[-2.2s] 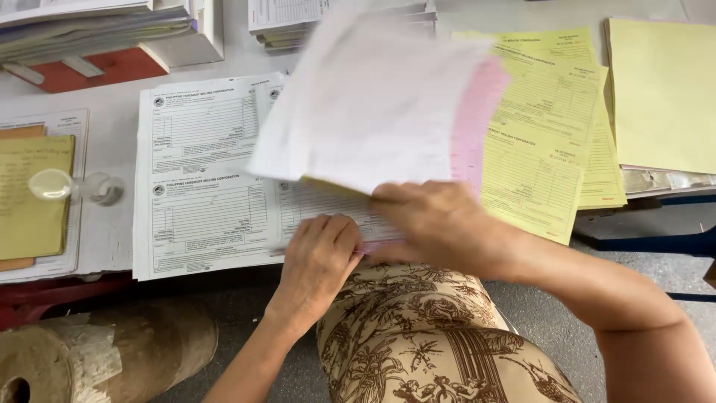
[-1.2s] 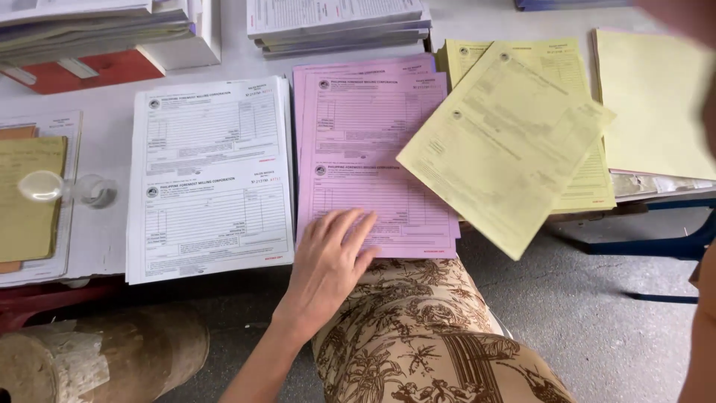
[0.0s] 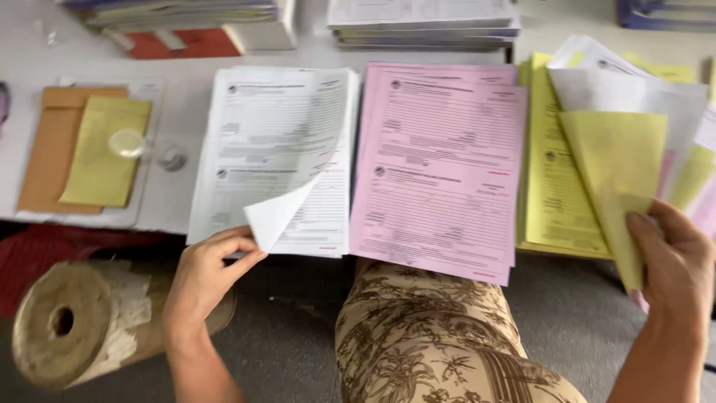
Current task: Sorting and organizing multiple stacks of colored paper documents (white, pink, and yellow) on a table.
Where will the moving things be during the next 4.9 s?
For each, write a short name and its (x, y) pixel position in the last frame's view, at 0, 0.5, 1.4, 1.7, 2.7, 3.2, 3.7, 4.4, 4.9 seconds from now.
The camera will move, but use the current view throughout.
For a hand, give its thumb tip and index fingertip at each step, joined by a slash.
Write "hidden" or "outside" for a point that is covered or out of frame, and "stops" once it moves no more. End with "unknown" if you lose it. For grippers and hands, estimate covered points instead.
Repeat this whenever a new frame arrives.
bundle of collated white, pink and yellow forms: (629, 146) (628, 147) (621, 54) (560, 110) (625, 125) (628, 126) (630, 126) (631, 131) (715, 127)
white invoice sheet: (280, 157) (357, 143) (507, 170) (504, 171) hidden hidden hidden hidden hidden
white invoice sheet: hidden (263, 154) (263, 154) (263, 154) (263, 154) (282, 147) (287, 136) (395, 139) (413, 74)
pink invoice sheet: (439, 174) (439, 174) (602, 217) (603, 203) hidden hidden hidden hidden hidden
pink invoice sheet: hidden hidden (431, 156) (431, 156) (431, 156) (431, 156) (431, 156) (431, 156) (462, 92)
left hand: (257, 252)/(252, 241) (377, 240)/(399, 221) (515, 241)/(530, 215) (508, 225)/(524, 217) (337, 242)/(343, 185) (264, 238)/(261, 231) (336, 223)/(356, 210) (382, 244)/(376, 241) (418, 174)/(428, 150)
right hand: (633, 218)/(633, 206) (629, 210)/(632, 196) (682, 169)/(678, 129) (608, 180)/(585, 170) (653, 196)/(656, 179) unknown

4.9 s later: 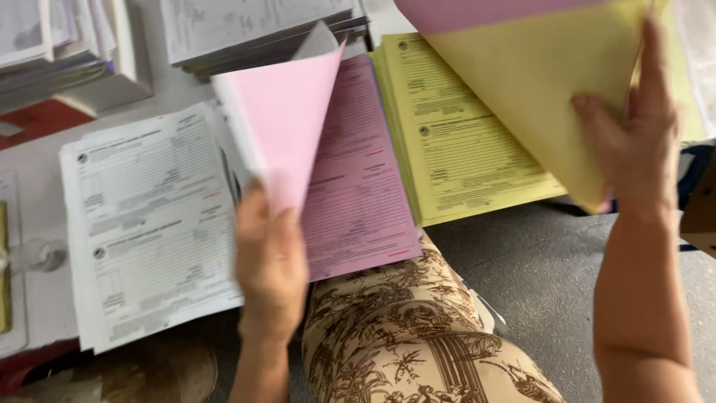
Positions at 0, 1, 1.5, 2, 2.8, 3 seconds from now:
bundle of collated white, pink and yellow forms: (537, 73) (452, 78) (480, 76) (501, 75) (502, 85) (535, 75)
white invoice sheet: (241, 123) (342, 131) hidden hidden hidden hidden
white invoice sheet: (151, 224) (151, 224) (151, 224) (159, 217) (232, 114) (349, 131)
pink invoice sheet: (285, 129) (383, 126) hidden hidden hidden hidden
pink invoice sheet: (358, 185) (358, 185) (358, 185) (358, 185) (288, 143) (428, 88)
left hand: (296, 210)/(287, 189) (442, 182)/(442, 172) (190, 328)/(183, 306) (252, 264)/(253, 243) (315, 231)/(310, 215) (392, 218)/(416, 196)
right hand: (582, 95)/(638, 30) (490, 169)/(484, 144) unknown

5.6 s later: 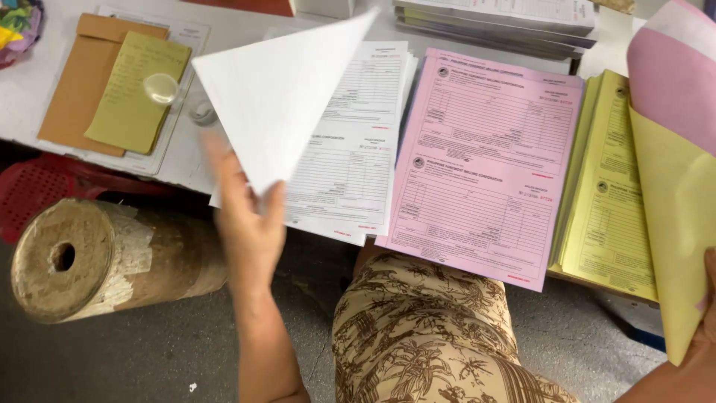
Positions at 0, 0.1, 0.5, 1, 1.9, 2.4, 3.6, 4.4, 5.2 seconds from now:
bundle of collated white, pink and yellow forms: hidden (682, 171) (697, 180) (694, 184) (689, 186) outside (714, 85) outside outside
white invoice sheet: (280, 101) (317, 103) (491, 157) (480, 159) (500, 80) (615, 160) hidden hidden hidden
pink invoice sheet: (483, 168) (483, 168) (483, 168) (494, 228) (472, 132) (658, 241) hidden hidden hidden
left hand: (280, 178)/(255, 147) (353, 199)/(380, 185) (426, 271)/(429, 257) (408, 244)/(412, 238) (403, 189)/(395, 174) (557, 245)/(564, 242) (550, 36)/outside (563, 92)/(570, 61) (561, 100)/outside

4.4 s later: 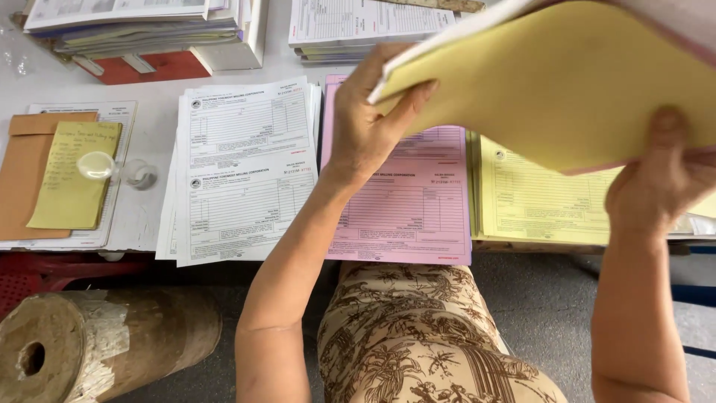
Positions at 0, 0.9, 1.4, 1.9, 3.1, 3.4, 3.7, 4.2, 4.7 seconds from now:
bundle of collated white, pink and yellow forms: (554, 84) (550, 105) (706, 142) hidden hidden hidden hidden hidden hidden
bundle of collated white, pink and yellow forms: hidden hidden hidden hidden (409, 178) (437, 189) (418, 186) (579, 152) (593, 163)
white invoice sheet: hidden hidden hidden hidden (263, 176) (233, 181) (246, 158) (365, 172) (362, 171)
left hand: (434, 101)/(424, 77) (420, 109)/(338, 24) (357, 204)/(364, 190) (217, 243)/(205, 229) (265, 264)/(266, 248) (223, 252)/(210, 248) (272, 238)/(278, 225) (381, 271)/(390, 254) (376, 271)/(378, 264)
right hand: (660, 133)/(663, 122) (603, 135)/(629, 103) outside unknown

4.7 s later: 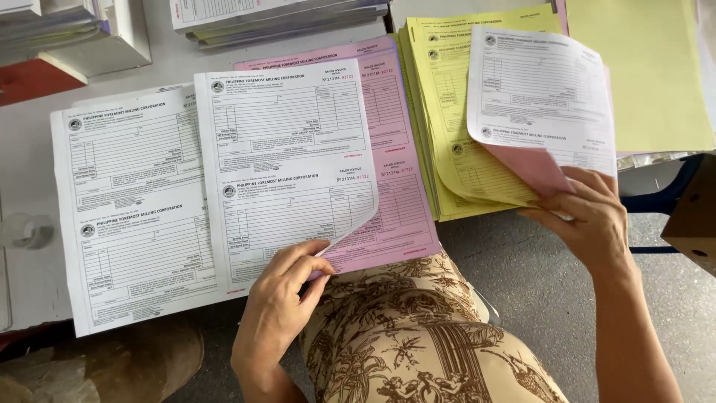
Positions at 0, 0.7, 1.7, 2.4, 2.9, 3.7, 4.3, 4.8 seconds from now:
bundle of collated white, pink and yellow forms: (539, 112) (337, 143) (537, 113) (576, 92) (313, 140) (493, 112) (531, 111) (545, 85)
white invoice sheet: (289, 168) (222, 176) hidden hidden hidden hidden hidden hidden
white invoice sheet: (136, 210) (136, 210) (158, 200) (287, 176) hidden hidden hidden hidden
white invoice sheet: hidden hidden hidden (146, 210) (146, 210) (153, 199) (311, 162) (306, 120)
pink invoice sheet: hidden hidden hidden hidden (339, 225) (339, 225) (339, 225) (354, 135)
left hand: (326, 277)/(327, 269) (327, 270)/(320, 260) (142, 326)/(139, 319) (321, 270)/(326, 254) (267, 284)/(230, 247) (132, 315)/(128, 314) (322, 268)/(328, 252) (343, 229)/(361, 210)
right hand: (530, 212)/(540, 200) (333, 271)/(320, 236) (549, 212)/(545, 199) (560, 145)/(561, 116) (369, 176)/(363, 157) (542, 186)/(530, 176) (545, 212)/(543, 196) (591, 150)/(591, 131)

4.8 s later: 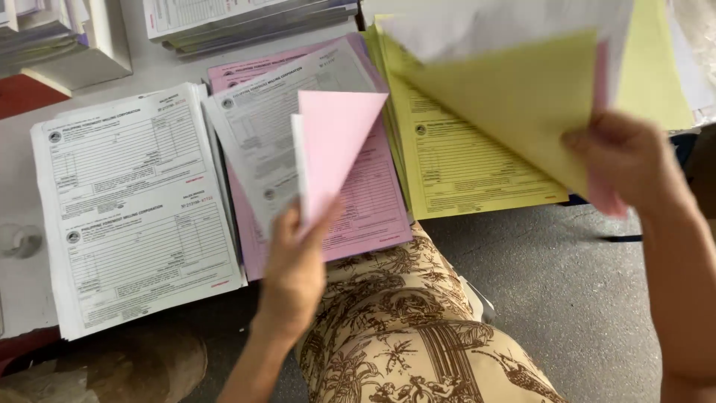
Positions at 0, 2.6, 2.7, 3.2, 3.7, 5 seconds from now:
bundle of collated white, pink and yellow forms: (520, 84) (527, 90) (530, 84) (520, 96) (516, 96) (474, 77)
white invoice sheet: hidden (252, 162) (290, 158) (330, 176) (333, 173) (391, 167)
pink invoice sheet: hidden (375, 153) (375, 153) (375, 153) (371, 221) (477, 180)
left hand: (331, 237)/(346, 217) (309, 252)/(321, 234) (357, 272)/(352, 242) (334, 267)/(333, 259) (328, 261)/(327, 253) (434, 196)/(433, 200)
right hand: (570, 144)/(570, 125) (577, 142)/(580, 128) (561, 148)/(565, 133) (541, 143)/(543, 137) (540, 142)/(543, 135) (502, 151)/(476, 149)

